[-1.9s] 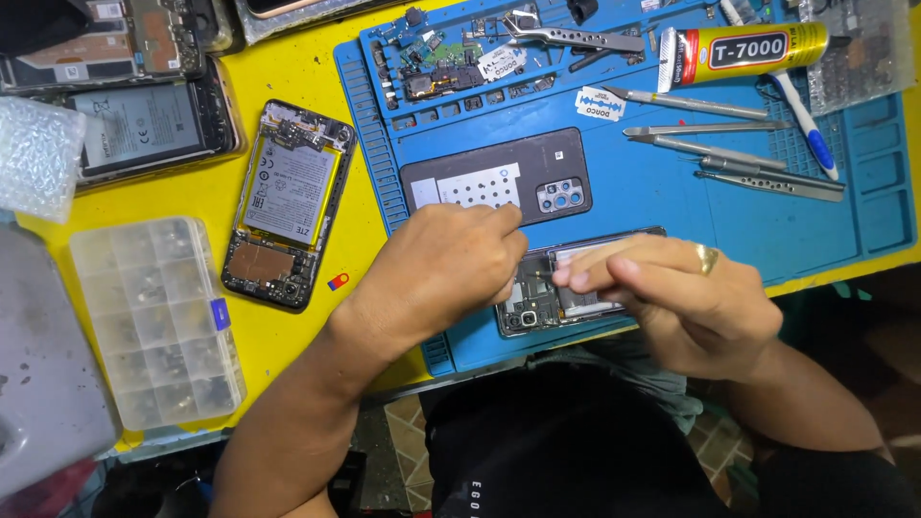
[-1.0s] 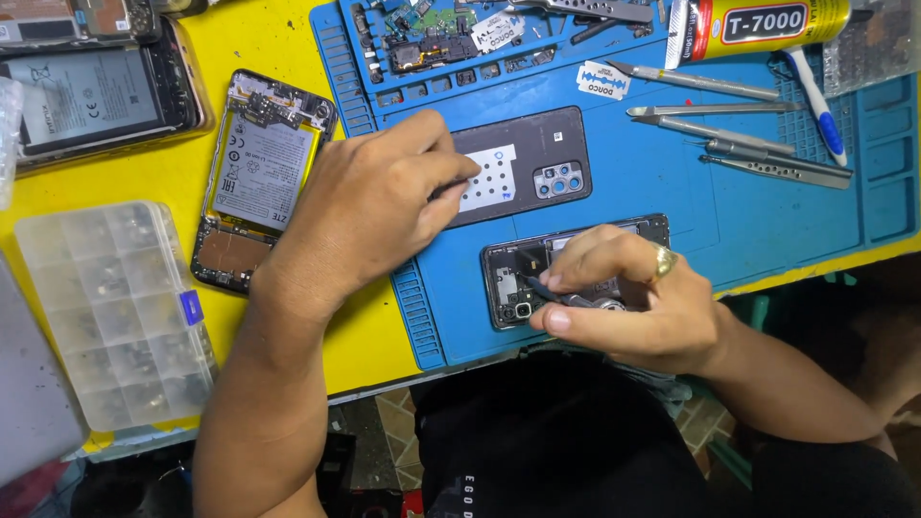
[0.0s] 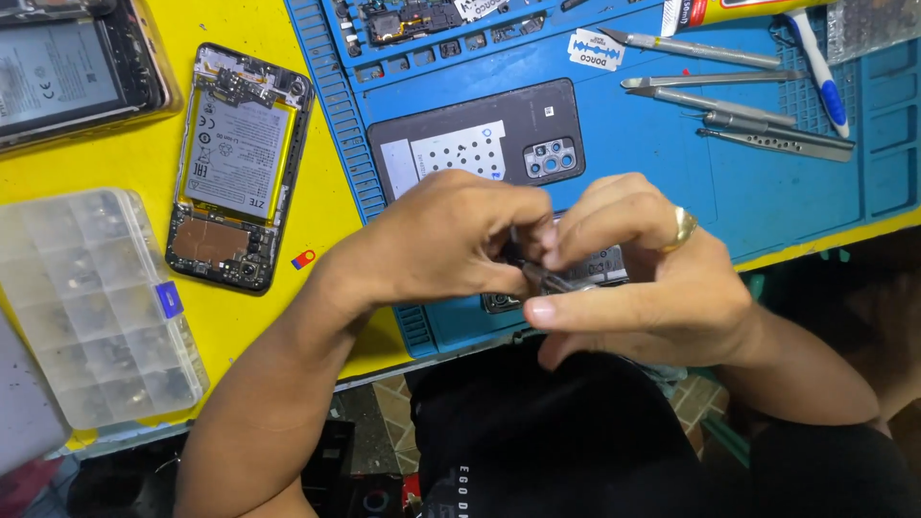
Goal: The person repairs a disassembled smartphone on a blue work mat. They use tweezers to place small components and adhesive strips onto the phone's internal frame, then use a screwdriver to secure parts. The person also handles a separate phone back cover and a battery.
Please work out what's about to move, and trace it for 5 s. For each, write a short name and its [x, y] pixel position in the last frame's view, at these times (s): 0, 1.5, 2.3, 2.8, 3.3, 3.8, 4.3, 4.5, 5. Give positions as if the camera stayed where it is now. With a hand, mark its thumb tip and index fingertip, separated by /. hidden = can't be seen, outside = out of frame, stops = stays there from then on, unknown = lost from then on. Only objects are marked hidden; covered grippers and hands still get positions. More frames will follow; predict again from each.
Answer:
silver precision screwdriver: [553, 282] [669, 222] [579, 290] [571, 291] [566, 289] [578, 323] [577, 328] [539, 324] [563, 314]
left hand: [540, 288]/[538, 258] [523, 261]/[516, 280] [501, 249]/[488, 240] [416, 158]/[405, 161] [415, 154]/[408, 160] [495, 279]/[498, 268] [509, 288]/[512, 276] [519, 291]/[515, 285] [539, 306]/[529, 301]
right hand: [533, 360]/[534, 314] [682, 232]/[719, 204] [583, 303]/[612, 270] [583, 292]/[600, 281] [577, 283]/[592, 265] [528, 354]/[539, 330] [565, 351]/[537, 369] [592, 359]/[523, 365] [537, 400]/[536, 349]

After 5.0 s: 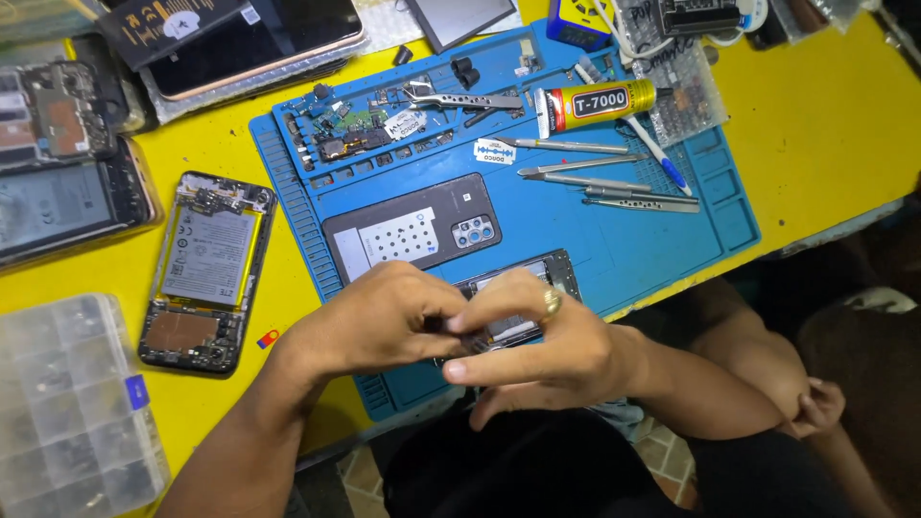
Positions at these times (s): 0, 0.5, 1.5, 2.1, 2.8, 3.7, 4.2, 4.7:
silver precision screwdriver: [478, 344] [482, 345] [480, 352] [515, 358] [634, 227] [484, 328] [480, 331] [470, 347]
left hand: [470, 348]/[461, 344] [466, 352]/[477, 338] [441, 332]/[434, 324] [443, 326]/[456, 335] [465, 378]/[443, 310] [455, 377]/[422, 355] [455, 378]/[417, 363] [452, 373]/[416, 363]
right hand: [470, 422]/[456, 370] [467, 399]/[462, 372] [509, 350]/[484, 348] [538, 348]/[513, 356] [645, 218]/[669, 190] [487, 333]/[488, 302] [489, 331]/[487, 308] [453, 372]/[449, 357]

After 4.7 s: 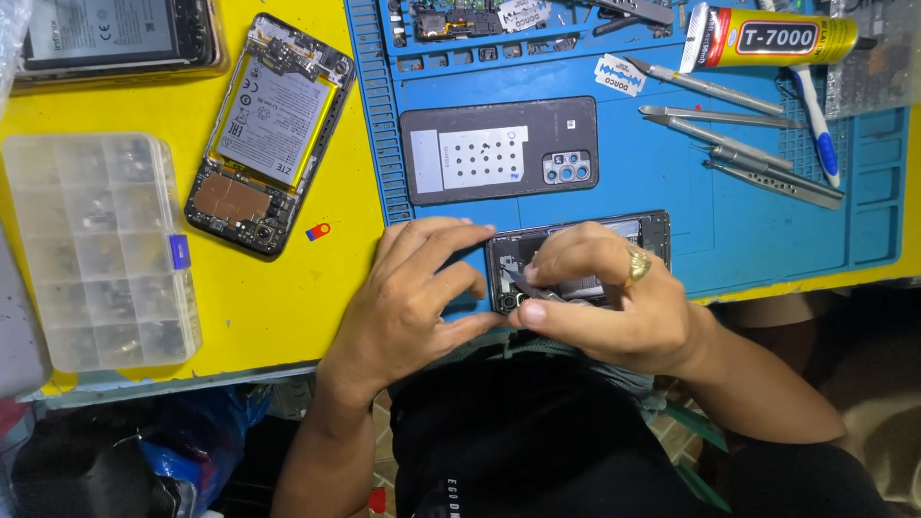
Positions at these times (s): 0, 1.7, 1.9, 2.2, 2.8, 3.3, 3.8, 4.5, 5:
silver precision screwdriver: [547, 295] [706, 300] [873, 223] [857, 230] [847, 207] [856, 211] [765, 225] [763, 254] [761, 281]
left hand: [504, 317]/[471, 296] [458, 289]/[445, 267] [467, 277]/[463, 278] [432, 279]/[427, 278] [418, 271]/[377, 194] [416, 332]/[316, 194] [437, 339]/[355, 200] [466, 283]/[475, 268] [466, 282]/[486, 269]
right hand: [516, 318]/[524, 301] [728, 313]/[703, 299] [906, 218]/outside [856, 216]/outside [845, 200]/outside [808, 222]/outside [743, 252]/[877, 147] outside/[663, 169] [824, 273]/[776, 307]

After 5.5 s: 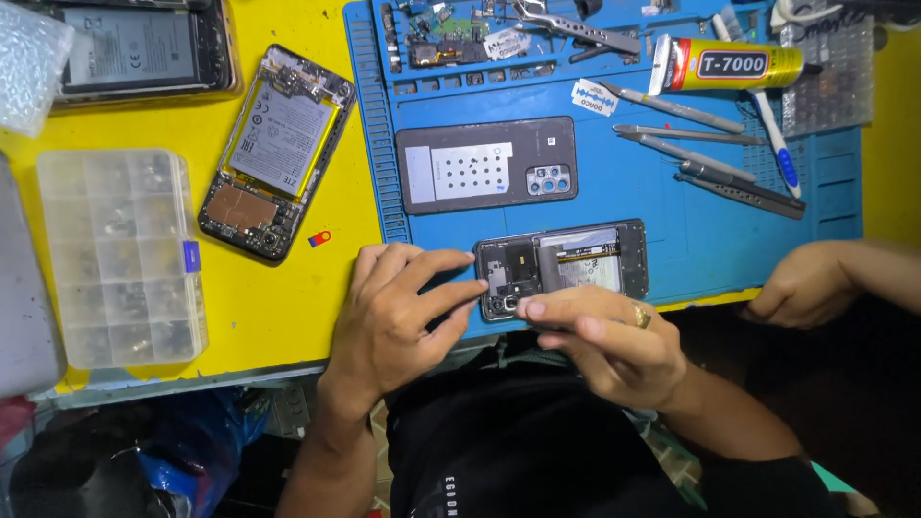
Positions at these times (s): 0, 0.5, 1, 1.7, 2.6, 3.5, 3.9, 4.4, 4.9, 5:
silver precision screwdriver: [561, 325] [554, 332] [522, 352] [515, 356] [530, 357] [523, 333] [579, 320] [582, 287] [575, 289] [572, 293]
left hand: [473, 299]/[483, 285] [485, 302]/[483, 285] [482, 308]/[483, 287] [499, 331]/[512, 327] [526, 335]/[505, 318] [498, 309]/[482, 313] [498, 301]/[487, 325] [517, 305]/[498, 328] [475, 257]/[472, 259] [462, 212]/[457, 219]
right hand: [549, 330]/[585, 322] [513, 353]/[537, 338] [508, 370]/[482, 376] [493, 362]/[475, 384] [523, 379]/[489, 382] [544, 360]/[524, 351] [583, 326]/[567, 331] [595, 291]/[611, 273] [592, 291]/[600, 274] [595, 293]/[597, 278]

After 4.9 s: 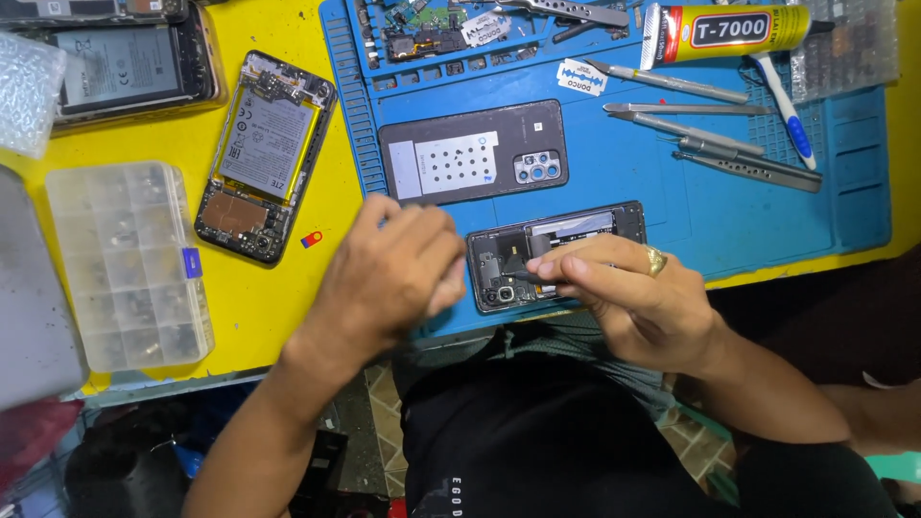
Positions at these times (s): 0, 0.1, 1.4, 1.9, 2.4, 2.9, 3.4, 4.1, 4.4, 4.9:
silver precision screwdriver: [551, 281] [549, 284] [550, 286] [553, 302] [541, 301] [722, 205] [681, 179] [675, 209] stops
curved silver tweezers with perforated handle: [573, 10] [573, 10] [573, 10] [573, 10] [573, 10] [573, 10] [573, 10] [717, 45] [737, 128] [606, 272]
left hand: [459, 251]/[455, 253] [442, 206]/[437, 214] [504, 268]/[478, 279] [501, 275]/[480, 276] [497, 264]/[493, 279] [516, 276]/[499, 300] [512, 257]/[505, 264] [427, 143]/[421, 139] [423, 136]/[417, 135] [424, 152]/[414, 151]
right hand: [573, 282]/[572, 265] [576, 283]/[569, 269] [583, 284]/[564, 279] [547, 319]/[528, 306] [539, 351]/[528, 320] [717, 191]/[779, 173] [648, 143]/[645, 114] [656, 56]/[676, 45] [700, 139]/[709, 125] [581, 284]/[593, 263]

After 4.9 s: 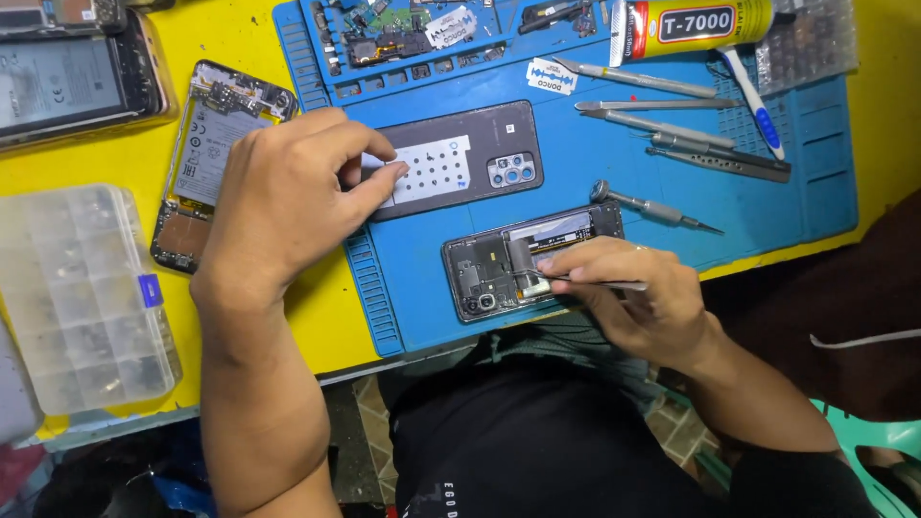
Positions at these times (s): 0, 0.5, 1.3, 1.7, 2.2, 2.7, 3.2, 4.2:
curved silver tweezers with perforated handle: [587, 281] [566, 291] [586, 249] [579, 266] [550, 282] [532, 296] [526, 303] [550, 250]
left hand: [394, 164]/[383, 164] [396, 162]/[386, 162] [463, 280]/[451, 263] [491, 277]/[484, 272] [448, 255]/[412, 249] [444, 280]/[434, 273] [446, 278]/[438, 271] [470, 283]/[462, 278]
right hand: [562, 292]/[574, 273] [559, 292]/[550, 288] [559, 267]/[583, 254] [551, 275]/[569, 263] [525, 296]/[532, 276] [535, 292]/[515, 295] [536, 296]/[510, 298] [533, 263]/[544, 251]

